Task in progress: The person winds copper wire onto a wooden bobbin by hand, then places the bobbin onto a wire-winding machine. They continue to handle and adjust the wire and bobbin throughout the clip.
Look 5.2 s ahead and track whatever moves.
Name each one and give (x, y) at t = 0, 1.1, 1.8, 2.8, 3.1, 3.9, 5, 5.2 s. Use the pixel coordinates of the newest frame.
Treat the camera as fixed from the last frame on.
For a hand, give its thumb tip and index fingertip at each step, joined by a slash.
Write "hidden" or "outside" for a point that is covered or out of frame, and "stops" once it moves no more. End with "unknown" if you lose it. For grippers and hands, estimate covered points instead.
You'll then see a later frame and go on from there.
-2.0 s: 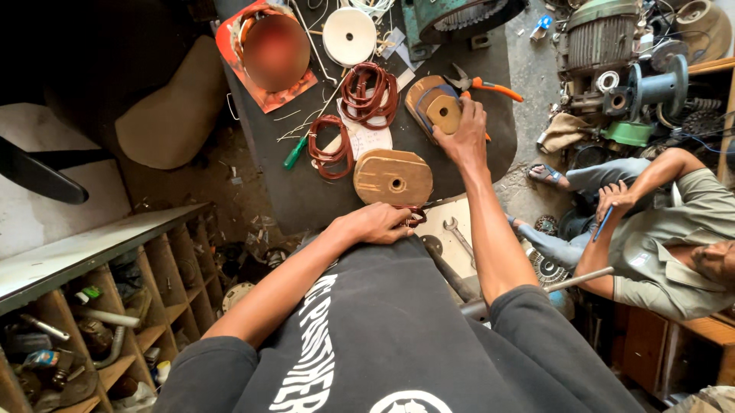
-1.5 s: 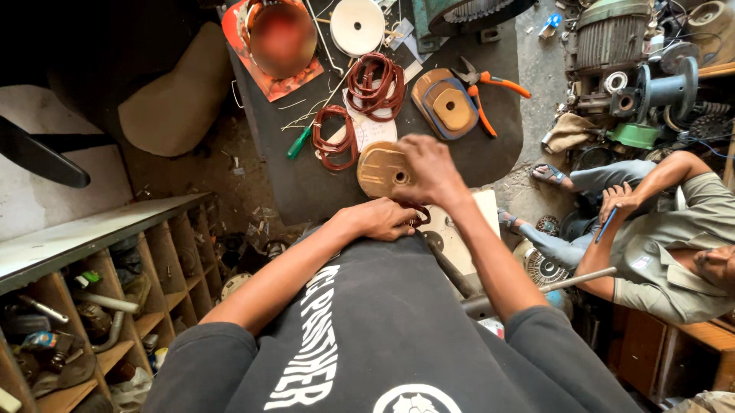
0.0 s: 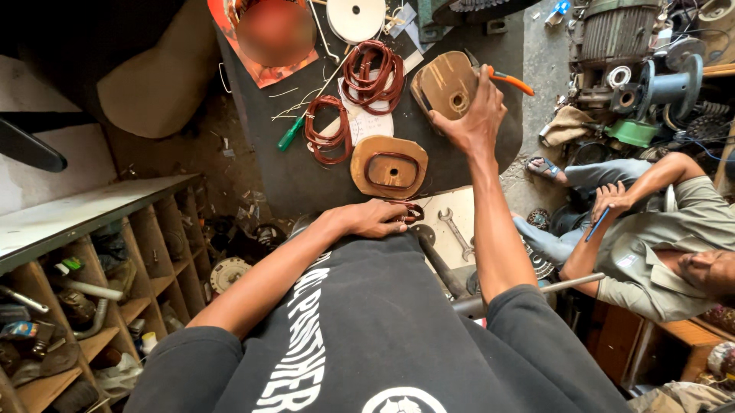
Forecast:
flat oval wooden bobbin plate: (449, 88) (455, 105) stops
copper wire coil bundle: (411, 213) (403, 195) (399, 195) (398, 190) (397, 189) (396, 187) (381, 197) (362, 207)
left hand: (404, 229)/(409, 219) (395, 204)/(402, 193) (394, 179)/(397, 149) (382, 182)/(398, 161) (383, 183)/(400, 163) (383, 182)/(400, 163) (376, 192)/(389, 174) (353, 207)/(370, 180)
right hand: (432, 116)/(488, 66) (400, 173)/(402, 149) (402, 180)/(408, 157) (410, 180)/(425, 179) (410, 180)/(421, 178) (413, 178)/(422, 174) (391, 192)/(394, 195) (377, 198)/(379, 203)

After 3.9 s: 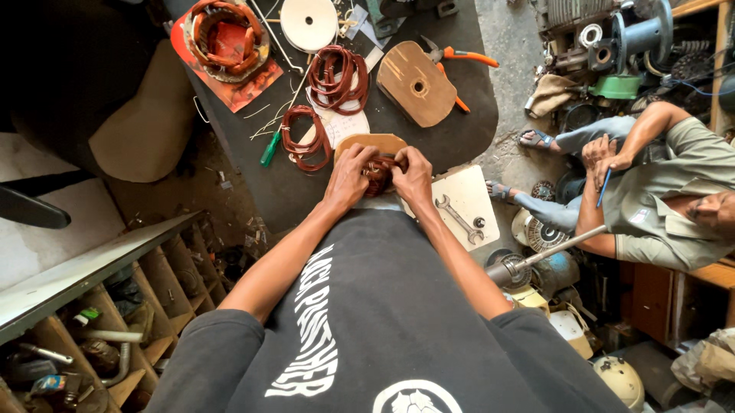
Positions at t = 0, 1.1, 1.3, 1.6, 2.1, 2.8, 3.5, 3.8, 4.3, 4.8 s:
copper wire coil bundle: (378, 177) (362, 186) (343, 196) (308, 200) (246, 228) (263, 218) (298, 233) (301, 239) (317, 237) (310, 241)
left hand: (363, 173)/(375, 152) (356, 181)/(365, 162) (334, 197)/(345, 167) (285, 204)/(291, 186) (235, 256)/(225, 230) (250, 233)/(242, 204) (286, 220)/(283, 200) (295, 223)/(287, 206) (295, 228)/(300, 206) (298, 242)/(303, 220)
right hand: (393, 165)/(400, 160) (371, 179)/(375, 183) (356, 184)/(360, 190) (309, 160)/(310, 170) (279, 103)/(279, 101) (277, 121)/(266, 116) (300, 210)/(292, 200) (307, 222)/(295, 211) (322, 204)/(305, 197) (319, 226)/(314, 212)

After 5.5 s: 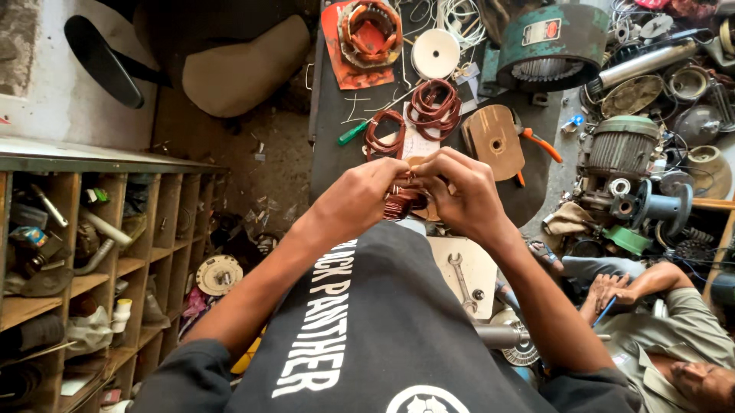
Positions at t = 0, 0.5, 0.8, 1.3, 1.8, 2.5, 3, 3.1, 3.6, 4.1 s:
copper wire coil bundle: (401, 197) (390, 215) (393, 215) (386, 211) (389, 200) (393, 191) (402, 187) (403, 195) (406, 191) (397, 184)
left hand: (389, 190)/(404, 169) (399, 187)/(397, 179) (400, 185)/(400, 181) (396, 184)/(395, 180) (395, 201)/(405, 166) (400, 193)/(401, 190) (397, 188)/(412, 185) (395, 189)/(412, 194) (407, 180)/(402, 200) (406, 179)/(397, 188)
right hand: (423, 178)/(419, 171) (413, 187)/(415, 181) (410, 185)/(412, 181) (405, 188)/(403, 185) (398, 198)/(405, 174) (407, 192)/(401, 161) (400, 204)/(436, 140) (397, 204)/(416, 153) (408, 206)/(410, 157) (402, 204)/(412, 157)

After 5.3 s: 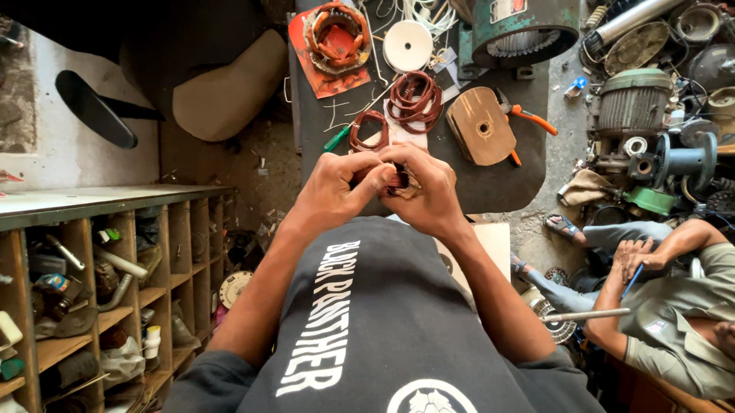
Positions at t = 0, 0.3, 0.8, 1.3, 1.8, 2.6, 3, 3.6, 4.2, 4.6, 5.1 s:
copper wire coil bundle: (394, 180) (389, 183) (379, 166) (375, 144) (379, 170) (385, 197) (381, 189) (376, 202) (399, 197) (391, 203) (395, 214)
left hand: (388, 174)/(386, 173) (390, 171)/(388, 171) (373, 145)/(377, 154) (373, 132)/(370, 148) (383, 154)/(383, 160) (389, 200)/(388, 174) (372, 160)/(371, 168) (377, 163)/(377, 177) (397, 185)/(391, 195) (387, 177)/(383, 193) (394, 181)/(386, 199)
right hand: (376, 186)/(382, 158) (381, 206)/(385, 158) (401, 168)/(412, 141) (372, 174)/(373, 166) (401, 167)/(402, 164) (401, 177)/(398, 179) (400, 175)/(395, 154) (380, 180)/(381, 160) (395, 210)/(401, 185) (394, 208)/(393, 190) (395, 204)/(400, 206)

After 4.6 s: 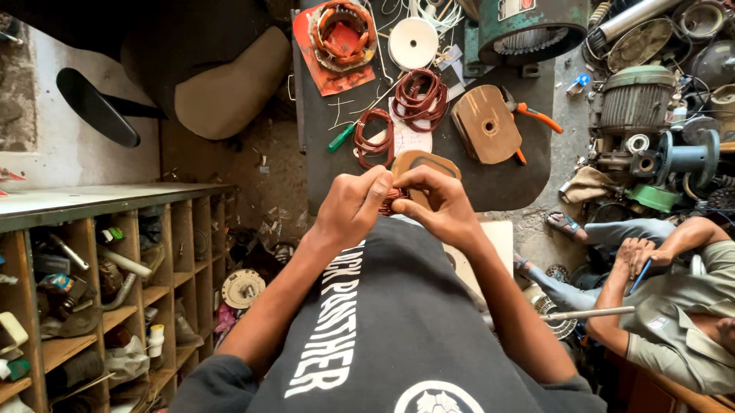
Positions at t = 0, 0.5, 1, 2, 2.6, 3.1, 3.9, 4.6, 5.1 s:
copper wire coil bundle: (393, 201) (398, 211) (404, 191) (442, 182) (440, 153) (367, 154) (348, 150) (340, 159) (350, 133)
small copper wire coil bundle: (373, 138) (373, 138) (373, 138) (378, 111) (376, 141) (351, 131) (331, 129) (325, 142) (335, 120)
large copper wire coil bundle: (419, 99) (419, 99) (419, 99) (419, 99) (419, 99) (419, 99) (403, 98) (409, 103) (413, 109)
left hand: (388, 175)/(384, 191) (396, 178)/(388, 197) (388, 174)/(401, 169) (387, 141)/(365, 99) (375, 155)/(369, 125) (358, 141)/(353, 118) (347, 154)/(342, 134) (345, 161)/(339, 141) (340, 126)/(344, 110)
right hand: (396, 206)/(395, 188) (397, 202)/(402, 203) (415, 181)/(411, 172) (445, 183)/(448, 174) (427, 162)/(438, 152) (389, 141)/(398, 129) (413, 102)/(428, 81) (420, 106)/(446, 97) (411, 120)/(427, 103)

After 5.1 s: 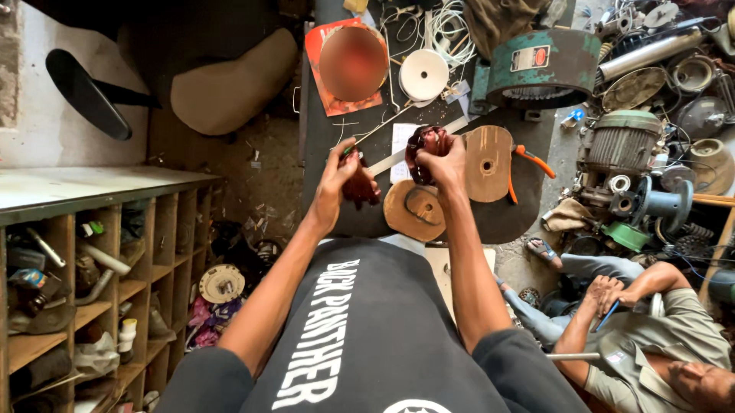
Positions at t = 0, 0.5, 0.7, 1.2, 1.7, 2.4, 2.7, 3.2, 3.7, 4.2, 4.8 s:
copper wire coil bundle: (364, 185) (377, 168) (380, 154) (409, 2) outside outside outside outside outside hidden hidden
small copper wire coil bundle: (353, 177) (366, 169) (371, 155) (397, 9) outside outside outside outside outside hidden hidden
large copper wire coil bundle: (427, 154) (401, 160) (400, 138) outside outside outside outside outside outside hidden hidden
left hand: (350, 162)/(354, 142) (351, 148)/(358, 130) (360, 141)/(363, 120) (415, 53)/(401, 0) outside outside (349, 38)/(355, 27) (479, 118)/(581, 108) outside outside (495, 344)/(511, 334)
right hand: (419, 154)/(436, 136) (395, 175)/(404, 150) (396, 168)/(405, 136) (420, 63)/(437, 33) outside outside outside (417, 138)/(424, 123) (402, 324)/(413, 314) (469, 361)/(472, 357) (409, 317)/(411, 310)

